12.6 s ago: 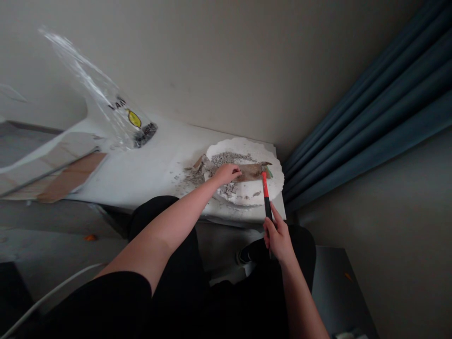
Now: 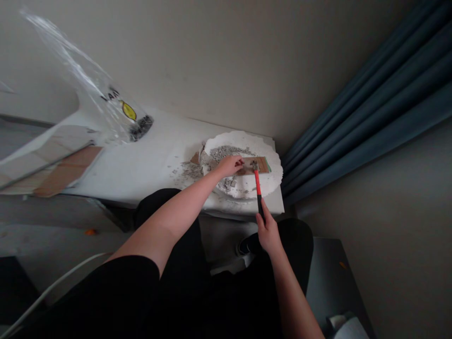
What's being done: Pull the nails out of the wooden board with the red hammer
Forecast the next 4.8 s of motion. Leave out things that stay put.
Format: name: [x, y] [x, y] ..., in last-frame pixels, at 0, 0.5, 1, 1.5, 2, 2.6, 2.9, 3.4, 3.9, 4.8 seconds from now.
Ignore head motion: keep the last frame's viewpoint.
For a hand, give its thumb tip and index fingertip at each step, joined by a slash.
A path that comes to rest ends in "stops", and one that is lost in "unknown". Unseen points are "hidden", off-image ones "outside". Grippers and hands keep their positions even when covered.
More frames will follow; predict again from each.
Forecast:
red and black claw hammer: [258, 193] [259, 193] [259, 193] [259, 193] [263, 190] [258, 183] [255, 185] [255, 185] [251, 188] [253, 191]
left hand: [242, 168]/[244, 166] [242, 167]/[244, 166] [242, 167]/[244, 165] [242, 167]/[244, 165] [241, 169]/[244, 160] [241, 169]/[243, 158] [241, 170]/[243, 159] [243, 170]/[243, 159] [242, 171]/[243, 161] [227, 163]/[232, 152]
right hand: [257, 215]/[261, 199] [258, 215]/[262, 199] [258, 214]/[262, 200] [258, 215]/[262, 199] [261, 211]/[266, 195] [256, 206]/[262, 190] [253, 207]/[259, 191] [253, 206]/[259, 191] [250, 208]/[257, 194] [251, 212]/[255, 197]

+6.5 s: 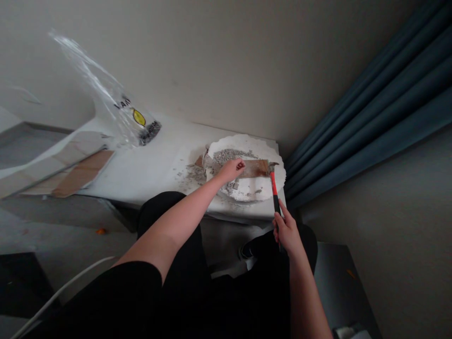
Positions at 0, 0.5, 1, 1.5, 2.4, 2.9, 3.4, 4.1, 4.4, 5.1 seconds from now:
red and black claw hammer: [275, 194] [275, 194] [275, 194] [275, 190] [259, 186] [258, 189] [255, 193] stops
left hand: [244, 169]/[245, 169] [245, 171]/[247, 168] [246, 171]/[248, 168] [244, 172]/[247, 164] [246, 173]/[247, 164] [244, 174]/[246, 162] [228, 163]/[233, 154] [201, 193]/[202, 192] [202, 195]/[204, 195] [203, 166]/[203, 164]
right hand: [274, 212]/[279, 200] [273, 212]/[279, 199] [274, 213]/[278, 200] [273, 211]/[278, 196] [257, 209]/[262, 194] [257, 210]/[262, 196] [255, 213]/[260, 199] stops

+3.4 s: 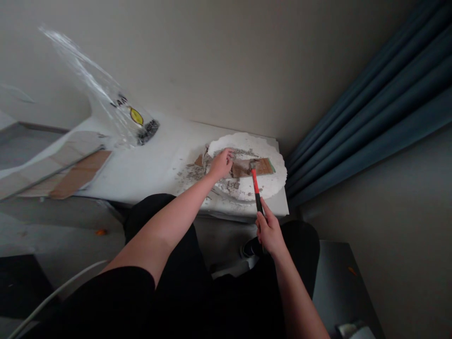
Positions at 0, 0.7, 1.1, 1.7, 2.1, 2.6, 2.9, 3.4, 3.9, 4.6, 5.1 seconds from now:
red and black claw hammer: [256, 192] [257, 195] [256, 195] [256, 194] [265, 196] [269, 197] [268, 198] [268, 198] [262, 186] stops
left hand: [228, 161]/[233, 152] [201, 192]/[202, 192] [202, 194]/[204, 194] [203, 165]/[202, 163] [247, 166]/[249, 165] [246, 169]/[249, 165] [246, 168]/[249, 165] [246, 168]/[250, 165] [247, 170]/[249, 160] stops
right hand: [257, 212]/[261, 198] [255, 215]/[260, 201] [255, 215]/[260, 200] [257, 214]/[261, 201] [263, 216]/[268, 203] [265, 216]/[271, 205] [265, 216]/[270, 204] [265, 216]/[271, 204] [263, 207]/[267, 192] stops

